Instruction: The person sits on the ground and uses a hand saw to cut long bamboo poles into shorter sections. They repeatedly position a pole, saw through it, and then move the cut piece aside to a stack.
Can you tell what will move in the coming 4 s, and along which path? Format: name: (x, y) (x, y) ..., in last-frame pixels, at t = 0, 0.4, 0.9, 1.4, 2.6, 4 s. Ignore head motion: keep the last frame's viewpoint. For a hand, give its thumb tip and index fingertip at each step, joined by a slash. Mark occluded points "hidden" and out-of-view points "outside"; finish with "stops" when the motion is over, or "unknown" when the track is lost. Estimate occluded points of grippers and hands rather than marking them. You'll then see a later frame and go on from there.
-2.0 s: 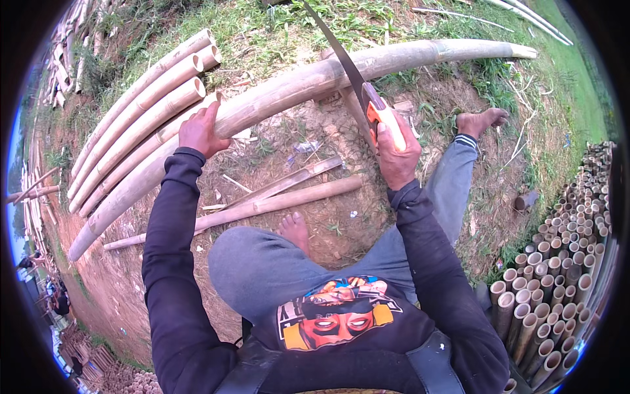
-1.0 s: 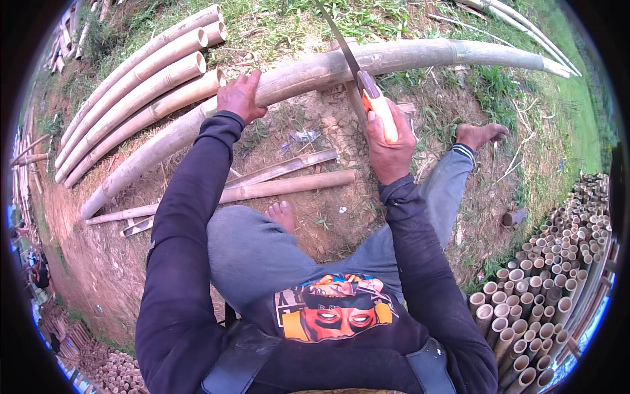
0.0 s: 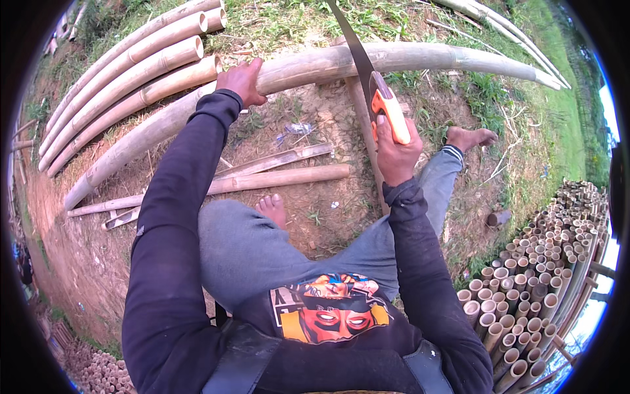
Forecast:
hand saw with orange handle: (370, 81) (385, 146) (387, 150) (385, 141) (385, 147) (360, 52)
right hand: (380, 116)/(384, 118) (396, 206)/(399, 204) (397, 217)/(403, 210) (395, 206)/(400, 200) (394, 215)/(398, 211) (372, 82)/(374, 84)

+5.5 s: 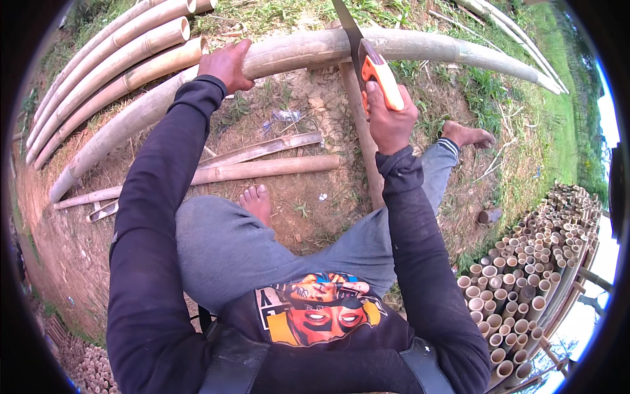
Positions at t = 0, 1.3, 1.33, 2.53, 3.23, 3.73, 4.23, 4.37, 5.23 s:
hand saw with orange handle: (360, 47) (367, 108) (369, 115) (371, 137) (355, 76) (362, 106) (366, 125) (349, 43) (370, 142)
right hand: (370, 84)/(373, 87) (380, 183)/(401, 160) (386, 194)/(405, 170) (384, 199)/(401, 176) (373, 127)/(386, 107) (375, 156)/(392, 135) (376, 177)/(393, 155) (359, 83)/(370, 70) (379, 205)/(397, 181)

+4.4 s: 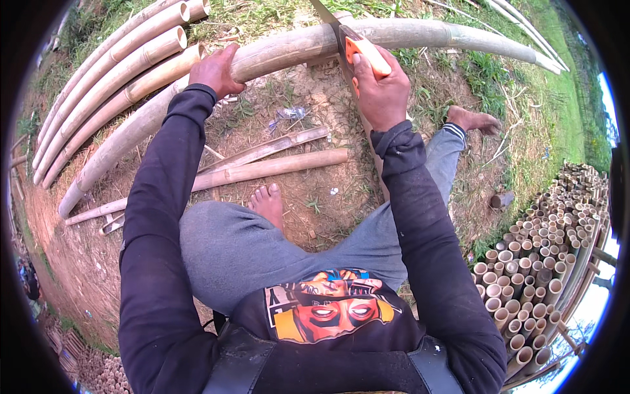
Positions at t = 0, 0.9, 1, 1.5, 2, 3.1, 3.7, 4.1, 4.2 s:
hand saw with orange handle: (345, 34) (375, 131) (362, 95) (367, 117) (326, 50) (329, 46) (330, 49) (340, 95) (333, 70)
long bamboo pole with split tip: (307, 43) (304, 44) (302, 45) (302, 45) (290, 50) stops
left hand: (240, 85)/(235, 46) (238, 85)/(235, 45) (240, 84)/(235, 45) (239, 86)/(235, 47) (226, 95)/(221, 55) (231, 90)/(224, 55) stops
right hand: (359, 73)/(369, 60) (390, 193)/(405, 168) (379, 146)/(393, 124) (379, 165)/(396, 139) (331, 97)/(352, 75) (340, 79)/(347, 76) (351, 93)/(356, 95) (359, 139)/(367, 133) (351, 111)/(359, 106)

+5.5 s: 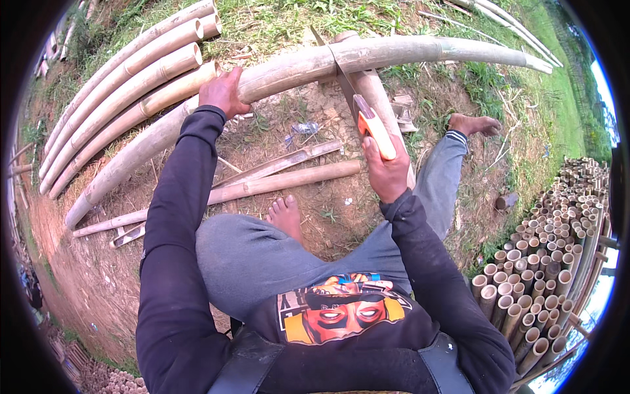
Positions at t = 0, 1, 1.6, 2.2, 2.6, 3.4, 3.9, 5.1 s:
hand saw with orange handle: (352, 97) (340, 79) (360, 121) (363, 144) (352, 106) (335, 133) (335, 133) (345, 143)
long bamboo pole with split tip: (305, 66) (302, 66) (304, 65) (308, 64) (310, 64) (419, 54) stops
cut bamboo section: hidden hidden hidden hidden hidden (175, 199) (166, 213) (115, 152)
left hand: (244, 108)/(238, 70) (243, 109)/(235, 70) (242, 108)/(235, 70) (240, 109)/(232, 71) (239, 110)/(232, 71) (262, 201)/(260, 160) (165, 204)/(174, 197) (222, 91)/(208, 80)
right hand: (364, 140)/(370, 135) (355, 126)/(361, 124) (370, 165)/(376, 162) (375, 191)/(383, 185) (362, 149)/(368, 144) (353, 160)/(353, 160) (363, 168)/(359, 177) (357, 209)/(358, 199)

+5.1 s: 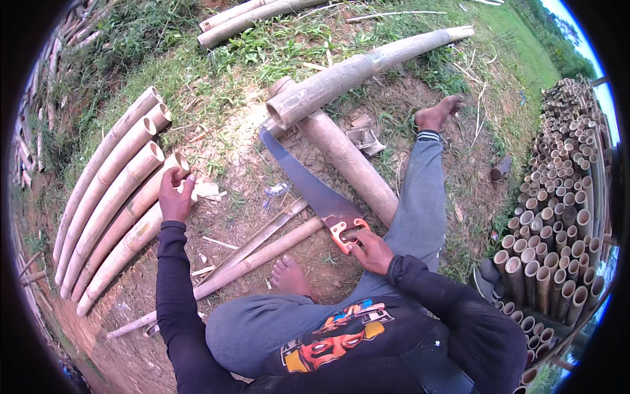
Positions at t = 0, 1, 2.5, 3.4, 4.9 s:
hand saw with orange handle: (317, 192) (322, 205) stops
long bamboo pole with split tip: (359, 69) (257, 137) (242, 152) stops
thin bamboo measuring stick: (246, 266) (246, 266) (246, 266) (246, 266) (184, 199)
split bamboo slat: (246, 249) (246, 249) (214, 288) (201, 315) (233, 300)
left hand: (191, 180)/(175, 172) (108, 343)/(78, 315) (224, 272)/(218, 273) (232, 291)/(223, 288) (184, 213)/(175, 200)
right hand: (351, 247)/(349, 237) (348, 97)/(314, 106) (321, 242)/(305, 224) (311, 226)/(300, 215) (329, 244)/(330, 234)

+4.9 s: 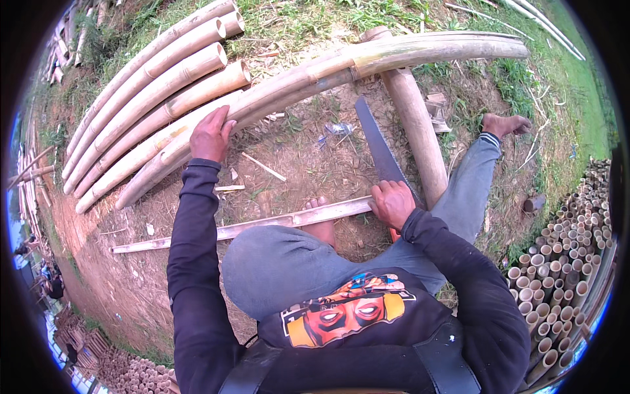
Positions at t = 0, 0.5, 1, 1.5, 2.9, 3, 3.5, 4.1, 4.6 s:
hand saw with orange handle: (384, 163) (387, 172) (387, 178) (411, 197) (376, 95) (373, 91) (369, 81) (364, 69) (390, 65)
long bamboo pole with split tip: (320, 79) (320, 79) (320, 79) (320, 79) (320, 79) (320, 79) (314, 74) (314, 74) (331, 72)
thin bamboo measuring stick: (241, 105) (237, 98) (236, 96) (232, 102) (233, 105) (234, 114) (254, 183) stops
split bamboo slat: (276, 223) (333, 242) stops
left hand: (232, 122)/(226, 106) (228, 118)/(221, 103) (226, 115)/(218, 99) (229, 116)/(220, 101) (228, 122)/(222, 108) (231, 131)/(225, 116) (240, 130)/(230, 94) (240, 128)/(232, 92) (274, 124)/(263, 77)
right hand: (370, 201)/(374, 191) (392, 219)/(399, 215) (394, 234)/(402, 230) (401, 229)/(402, 225) (382, 136)/(395, 114) (378, 128)/(392, 106) (379, 125)/(392, 104) (375, 113)/(389, 95) (401, 110)/(417, 85)

